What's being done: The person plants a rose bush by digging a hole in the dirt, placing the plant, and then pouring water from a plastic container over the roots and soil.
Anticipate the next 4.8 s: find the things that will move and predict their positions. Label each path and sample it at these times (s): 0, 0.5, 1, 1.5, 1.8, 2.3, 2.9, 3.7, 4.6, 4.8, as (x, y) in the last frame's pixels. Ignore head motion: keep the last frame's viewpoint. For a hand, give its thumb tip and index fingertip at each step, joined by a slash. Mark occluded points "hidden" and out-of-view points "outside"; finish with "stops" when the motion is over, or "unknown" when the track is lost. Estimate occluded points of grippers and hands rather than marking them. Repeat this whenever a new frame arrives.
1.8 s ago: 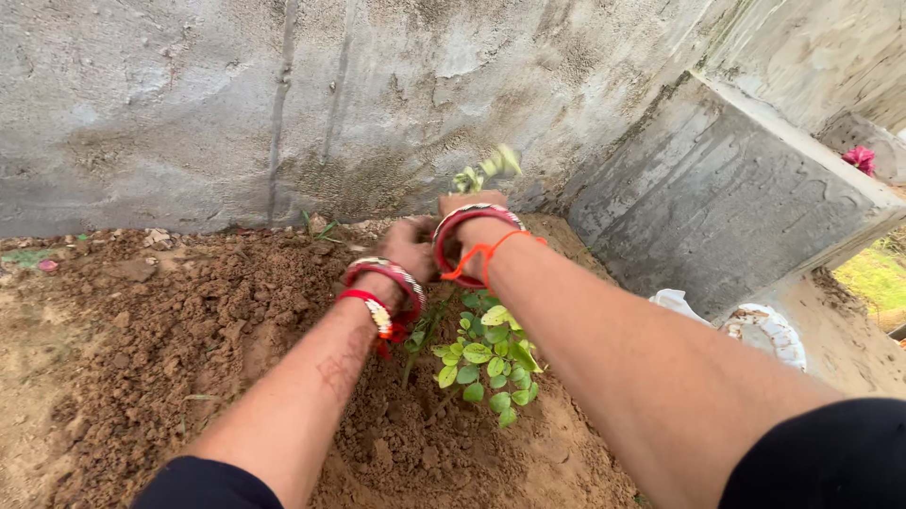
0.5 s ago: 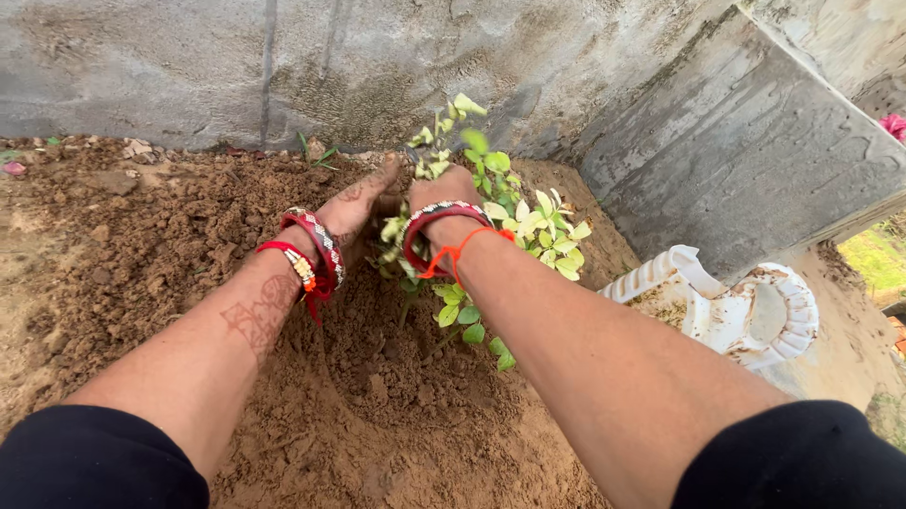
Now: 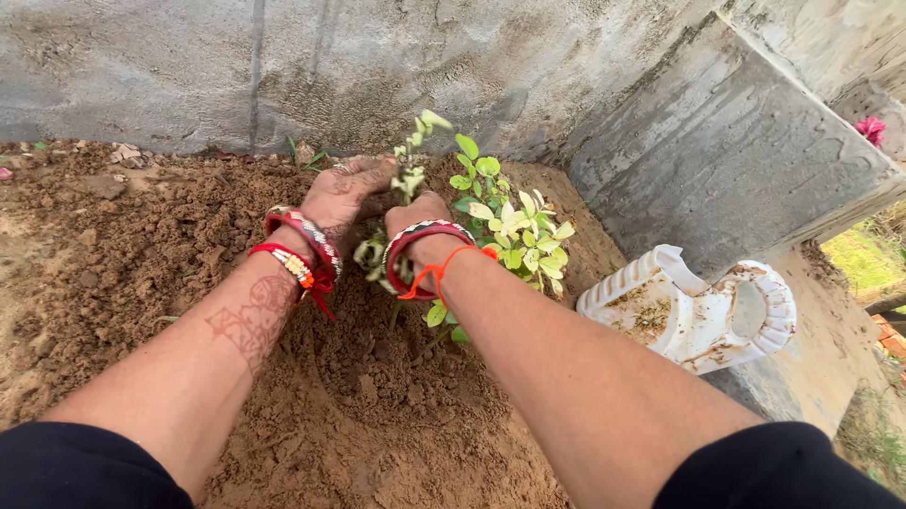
wilted leafy plant sprig: (403, 191) (418, 186) (343, 184) (342, 194) (360, 196) (339, 188) (360, 191) (373, 192) (339, 181) (333, 179)
left hand: (386, 176)/(396, 166) (389, 191)/(366, 189) (389, 179)/(396, 184) (370, 205)/(361, 218) (373, 201)/(387, 216) (373, 190)/(378, 205) (393, 209)/(378, 222) (406, 204)/(407, 215) (367, 180)/(366, 182) (359, 169)/(371, 175)
right hand: (401, 221)/(405, 214) (415, 217)/(425, 221) (367, 226)/(369, 212) (397, 242)/(375, 242) (385, 249)/(370, 259) (366, 259)/(352, 260) (398, 249)/(402, 214) (405, 230)/(408, 238) (380, 250)/(382, 252) (389, 249)/(389, 251)

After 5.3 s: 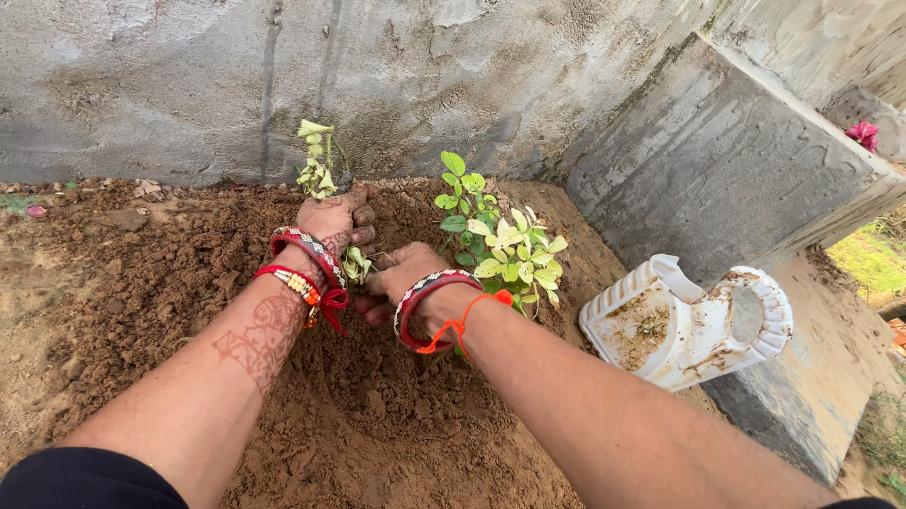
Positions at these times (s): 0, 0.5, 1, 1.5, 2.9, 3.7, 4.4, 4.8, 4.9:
wilted leafy plant sprig: (333, 195) (377, 220) (386, 230) (371, 228) (403, 210) (666, 368) (676, 441) (668, 455) (672, 464)
left hand: (343, 188)/(377, 190) (407, 230)/(373, 225) (370, 238)/(351, 252) (366, 235)/(349, 253) (413, 203)/(434, 216) (607, 378)/(566, 363) (526, 441)/(523, 412) (520, 453)/(522, 427) (532, 459)/(535, 434)
right hand: (363, 282)/(360, 282) (391, 256)/(398, 262) (421, 261)/(430, 254) (391, 243)/(394, 249) (407, 256)/(416, 234) (632, 393)/(634, 368) (648, 459)/(653, 434) (656, 472)/(649, 439) (661, 481)/(653, 452)

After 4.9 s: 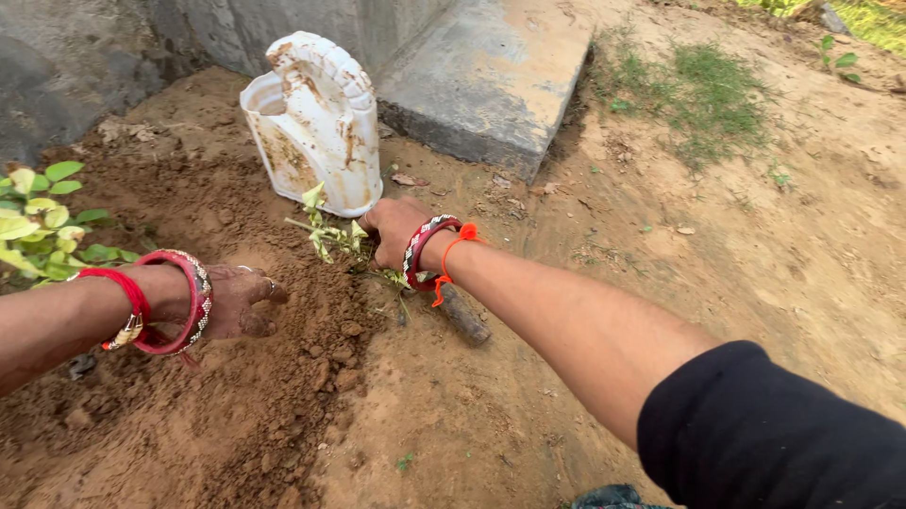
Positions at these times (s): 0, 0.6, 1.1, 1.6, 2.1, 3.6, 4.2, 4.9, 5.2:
wilted leafy plant sprig: (354, 242) (400, 243) (414, 290) (413, 306) stops
muddy white plastic jug: (316, 130) (316, 130) (316, 130) (316, 130) (324, 147) (146, 210) (142, 227) (84, 271) (110, 263)
left hand: (270, 328)/(286, 299) (292, 316)/(306, 290) (278, 307)/(292, 274) (273, 184)/(257, 160) (277, 170)/(263, 144) (26, 283)/(77, 242) (11, 310)/(32, 290) (38, 311)/(34, 331) (72, 306)/(60, 317)
right hand: (385, 254)/(370, 235) (431, 251)/(418, 237) (453, 270)/(451, 257) (377, 128)/(360, 96) (330, 110)/(334, 54) outside outside outside outside

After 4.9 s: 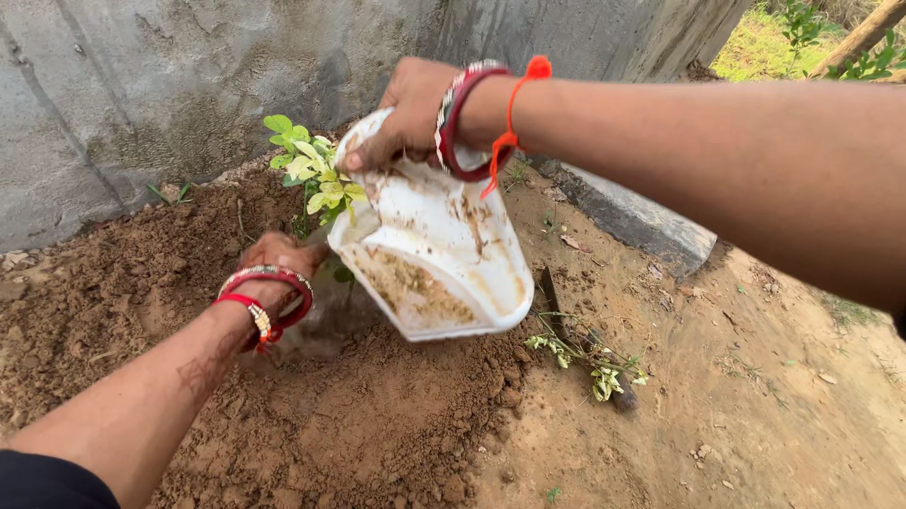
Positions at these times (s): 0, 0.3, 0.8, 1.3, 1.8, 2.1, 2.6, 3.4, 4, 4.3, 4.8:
muddy white plastic jug: (432, 247) (436, 248) (456, 249) (479, 231) (449, 247) (480, 228) (461, 251) (464, 241) (464, 249) stops
left hand: (321, 261)/(303, 274) (341, 266)/(322, 271) (335, 318)/(314, 313) (381, 278)/(361, 273) (351, 309)/(330, 303) (378, 284)/(356, 281) (473, 198)/(428, 199) (536, 159)/(510, 163) (571, 173)/(541, 165) (547, 172)/(513, 162) (500, 182)/(456, 154)
right hand: (351, 170)/(400, 161) (338, 210)/(376, 157) (369, 233)/(393, 183) (400, 211)/(423, 159) (344, 248)/(363, 180) (391, 196)/(433, 143) (430, 162)/(475, 153) (468, 211)/(469, 177) (441, 197)/(445, 153) (427, 187)/(447, 141) (420, 170)/(470, 157)

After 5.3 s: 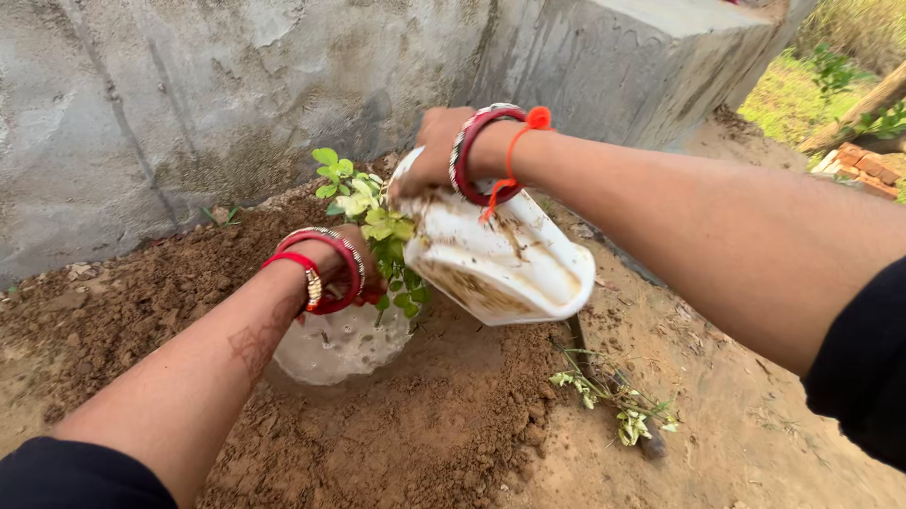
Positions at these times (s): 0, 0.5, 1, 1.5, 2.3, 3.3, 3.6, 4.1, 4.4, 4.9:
muddy white plastic jug: (488, 252) (484, 261) (367, 285) (338, 323) (298, 387) (266, 364) (304, 329) (346, 333) (343, 353) (354, 331)
left hand: (358, 298)/(341, 287) (367, 293)/(342, 281) (285, 222)/(327, 257) (298, 260)/(321, 274) (330, 312)/(333, 327) (317, 247)/(318, 268) (321, 233)/(329, 262) (329, 235)/(356, 235) (347, 248)/(373, 255) (345, 230)/(373, 236)
right hand: (399, 200)/(447, 175) (376, 238)/(418, 196) (315, 136)/(323, 166) (356, 177)/(362, 205) (362, 277)/(357, 286) (338, 283)/(335, 295) (359, 303)/(355, 316) (350, 280)/(344, 296) (375, 300)/(367, 318) (364, 257)/(348, 277)

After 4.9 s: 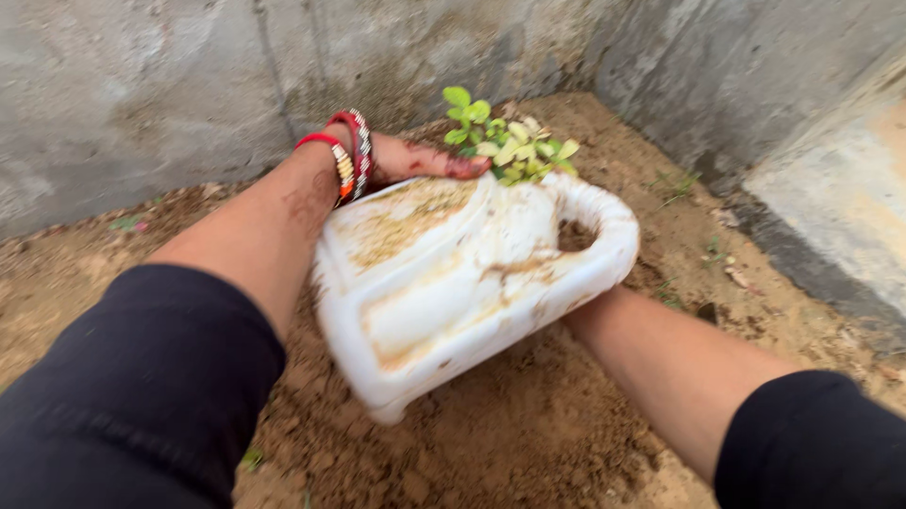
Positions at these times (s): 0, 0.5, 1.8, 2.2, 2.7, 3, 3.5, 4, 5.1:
muddy white plastic jug: (460, 276) (472, 266) (445, 228) (504, 212) (518, 233) (504, 220) (520, 230) (504, 231) (532, 252)
left hand: (465, 167)/(488, 176) (468, 164)/(493, 160) (398, 152)/(417, 155) (401, 193)/(411, 204) (413, 223)/(417, 234) (411, 232)/(412, 244) (418, 233)/(419, 236) (419, 251)/(413, 258) (444, 244)/(423, 254)
right hand: (476, 199)/(454, 218) (489, 178)/(457, 198) (503, 135)/(511, 147) (458, 90)/(464, 53) (438, 121)/(437, 94) (408, 117)/(404, 90) (423, 133)/(417, 101) (414, 150)/(382, 112) (453, 163)/(429, 119)

